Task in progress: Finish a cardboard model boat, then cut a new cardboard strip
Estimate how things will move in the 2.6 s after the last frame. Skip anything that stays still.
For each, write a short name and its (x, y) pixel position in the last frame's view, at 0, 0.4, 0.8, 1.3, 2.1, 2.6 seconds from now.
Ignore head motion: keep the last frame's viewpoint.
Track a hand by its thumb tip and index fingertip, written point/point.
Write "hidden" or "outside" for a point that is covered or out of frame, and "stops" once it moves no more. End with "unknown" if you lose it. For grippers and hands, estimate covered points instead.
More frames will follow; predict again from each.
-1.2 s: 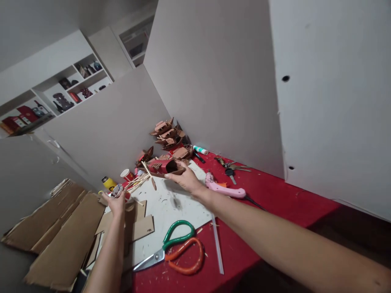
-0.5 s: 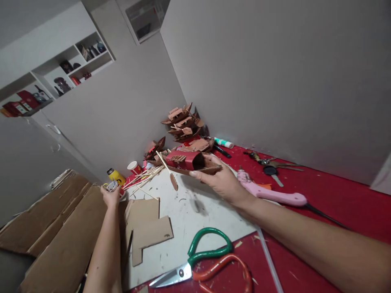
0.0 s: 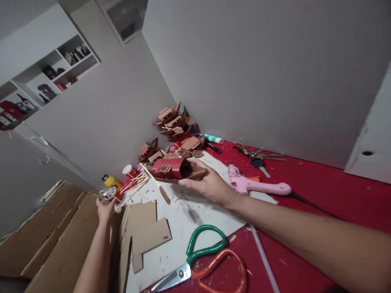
cardboard model boat with red roof: (172, 170) (162, 185) (154, 195) (159, 210) (157, 215) (158, 217)
left hand: (116, 196)/(101, 196) (126, 215)/(123, 207) (126, 228)/(126, 213) (137, 230)/(136, 214) (150, 247)/(146, 227) (154, 251)/(146, 228)
right hand: (181, 181)/(183, 162) (177, 194)/(170, 177) (179, 197)/(169, 187) (183, 206)/(171, 198) (183, 208)/(171, 196) (184, 211)/(172, 200)

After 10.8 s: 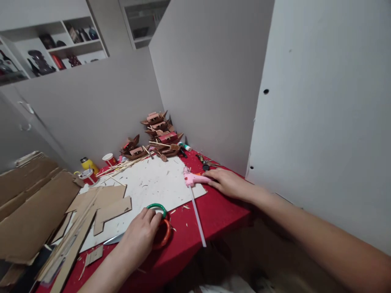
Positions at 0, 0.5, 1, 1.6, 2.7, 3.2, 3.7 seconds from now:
scissors with green and orange handles: (149, 223) (134, 229) (129, 212) (140, 224) (135, 194) (134, 203) (136, 204)
large brown cardboard sheet: (35, 218) (35, 218) (35, 218) (35, 218) (41, 212) (27, 215) outside
left hand: (156, 225)/(163, 217) (156, 230)/(160, 222) (150, 221)/(151, 217) (155, 248)/(165, 229) (23, 238)/(9, 239) outside outside
right hand: (205, 179)/(200, 178) (204, 184)/(198, 175) (179, 215)/(173, 203) unknown

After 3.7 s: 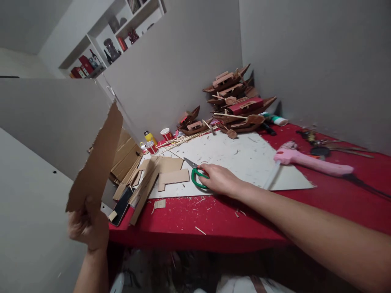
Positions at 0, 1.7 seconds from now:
large brown cardboard sheet: (98, 163) (201, 168)
metal ruler: (137, 196) (143, 190)
left hand: (90, 199)/(86, 194) (145, 198)/(141, 197)
right hand: (203, 177)/(199, 173) (201, 168)/(199, 166)

